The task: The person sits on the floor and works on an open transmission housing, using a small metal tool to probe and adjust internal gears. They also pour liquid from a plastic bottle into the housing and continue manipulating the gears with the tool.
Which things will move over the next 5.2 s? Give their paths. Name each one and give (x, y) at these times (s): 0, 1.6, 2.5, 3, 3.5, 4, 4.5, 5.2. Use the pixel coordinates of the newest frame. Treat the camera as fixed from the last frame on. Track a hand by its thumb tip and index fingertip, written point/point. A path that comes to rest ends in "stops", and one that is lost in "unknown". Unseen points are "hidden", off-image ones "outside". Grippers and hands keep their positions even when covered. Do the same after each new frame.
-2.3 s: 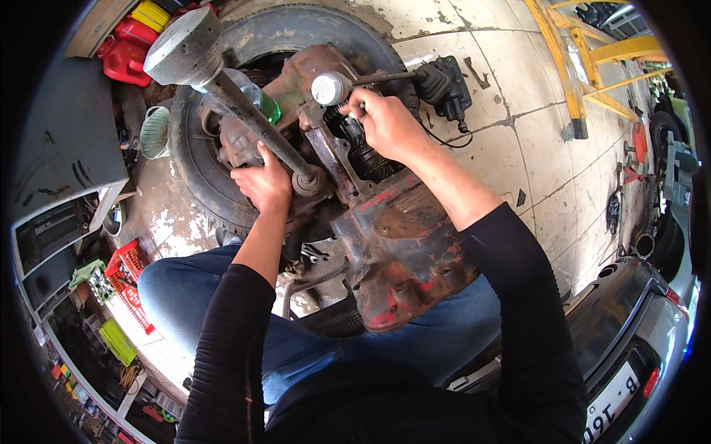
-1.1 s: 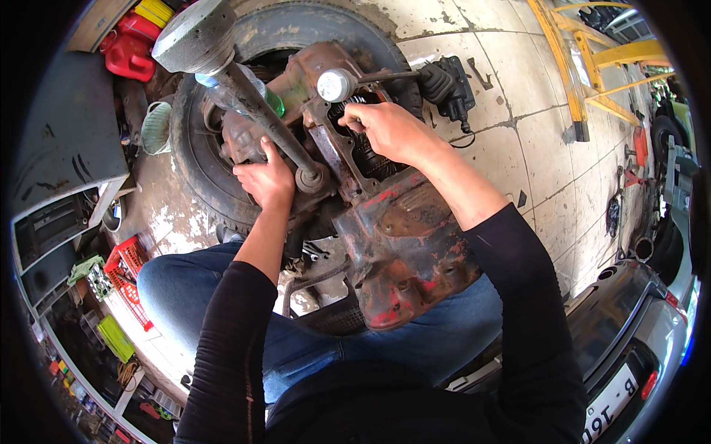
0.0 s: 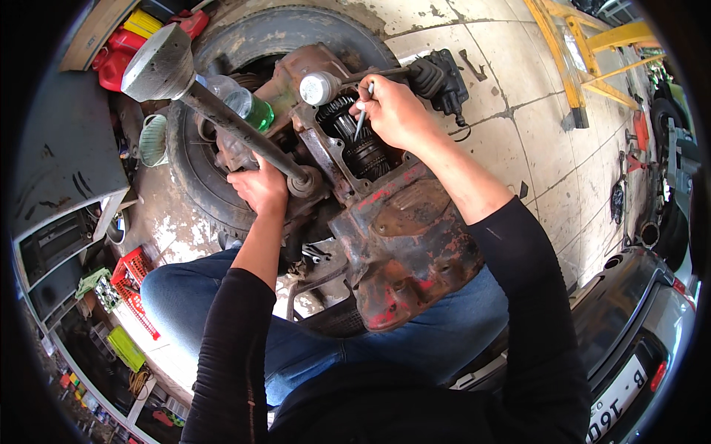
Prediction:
left hand: (261, 142)/(240, 176) (257, 147)/(234, 181) (245, 143)/(223, 171) (248, 143)/(232, 177) (249, 142)/(232, 178) (248, 143)/(228, 177) (249, 142)/(232, 177) (251, 143)/(235, 177)

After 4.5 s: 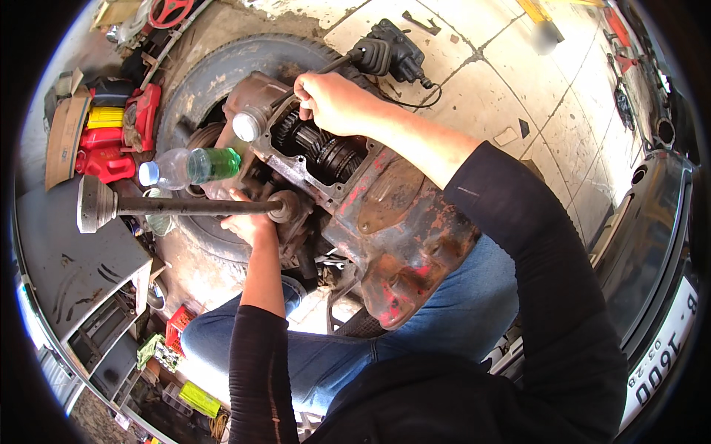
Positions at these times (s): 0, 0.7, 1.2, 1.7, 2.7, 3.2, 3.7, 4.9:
small gray metal-handled brush tool: hidden hidden (337, 115) (359, 111) (344, 123) (347, 125) (342, 136) (345, 129)
right hand: (316, 105)/(310, 101) (318, 104)/(315, 103) (329, 98)/(332, 102) (353, 93)/(346, 85) (338, 114)/(338, 118) (345, 113)/(344, 118) (340, 133)/(339, 134) (341, 124)/(339, 125)

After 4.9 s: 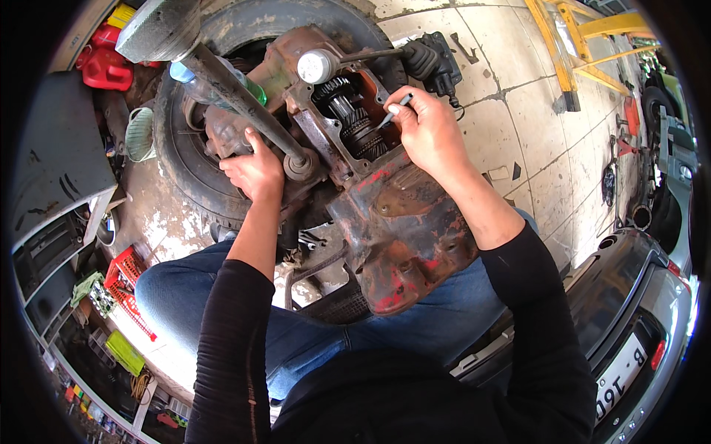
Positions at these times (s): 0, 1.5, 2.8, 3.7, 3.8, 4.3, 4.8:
small gray metal-handled brush tool: (393, 112) (386, 121) (394, 115) (395, 107) (381, 122) (395, 104) (377, 113)
right hand: (391, 107)/(390, 107) (387, 122)/(385, 124) (393, 110)/(391, 112) (389, 108)/(389, 109) (383, 115)/(382, 115) (396, 102)/(393, 102) (379, 106)/(377, 104)

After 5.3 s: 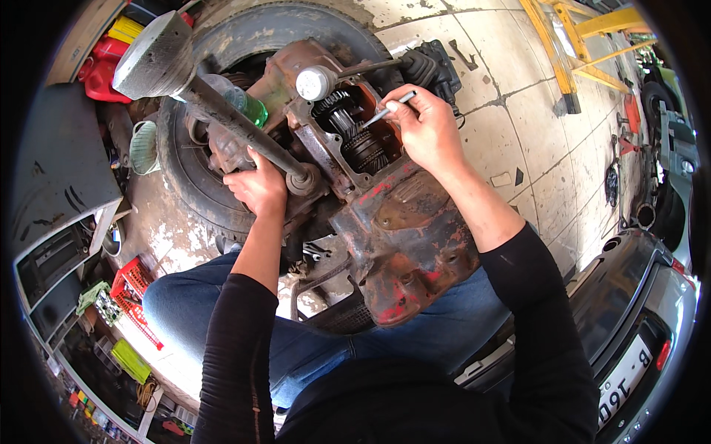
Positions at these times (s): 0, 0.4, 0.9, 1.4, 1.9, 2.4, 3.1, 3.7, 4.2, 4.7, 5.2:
small gray metal-handled brush tool: (388, 110) (381, 115) (381, 121) (381, 121) (393, 109) (384, 116) (378, 113) (374, 126) (379, 117) stops

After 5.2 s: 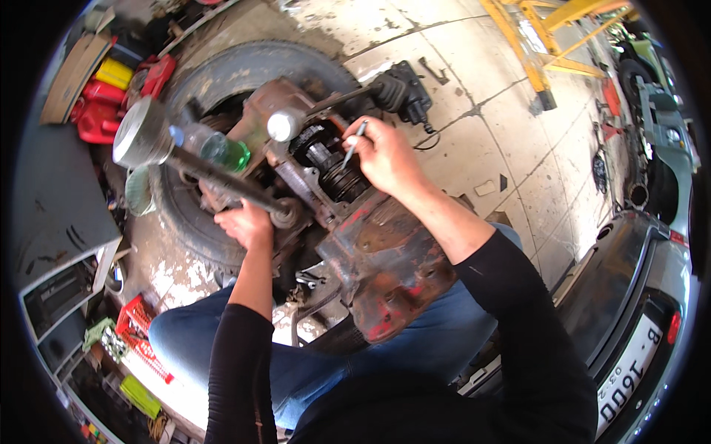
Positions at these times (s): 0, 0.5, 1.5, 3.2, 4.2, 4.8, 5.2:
small gray metal-handled brush tool: (353, 144) (353, 143) (354, 148) (359, 158) (355, 152) (358, 154) (364, 151)
right hand: (351, 136)/(350, 136) (353, 139)/(352, 141) (351, 138)/(351, 138) (355, 148)/(354, 150) (352, 154)/(350, 153) (355, 149)/(352, 150) (359, 147)/(358, 146)

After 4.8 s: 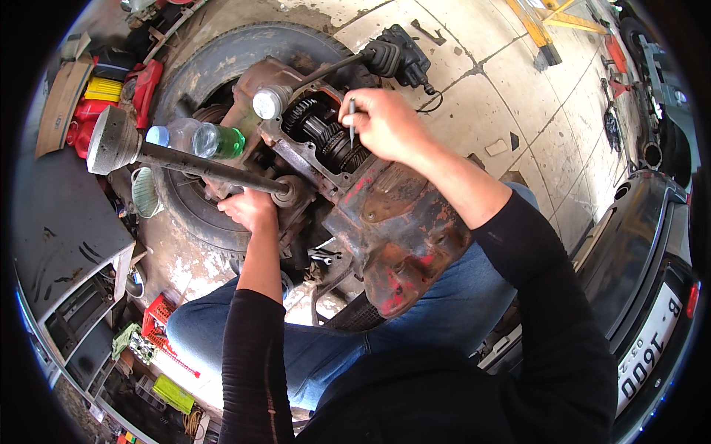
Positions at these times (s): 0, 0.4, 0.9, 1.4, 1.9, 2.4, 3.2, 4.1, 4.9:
small gray metal-handled brush tool: (352, 122) (359, 118) (354, 122) (355, 124) (360, 118) (367, 114) (364, 121) (361, 128) (354, 134)
right hand: (349, 117)/(346, 118) (353, 114)/(351, 114) (352, 117)/(352, 116) (358, 117)/(356, 117) (360, 108)/(357, 108) (362, 97)/(366, 99) (364, 111)/(365, 113) (356, 120)/(358, 119) (346, 124)/(349, 122)

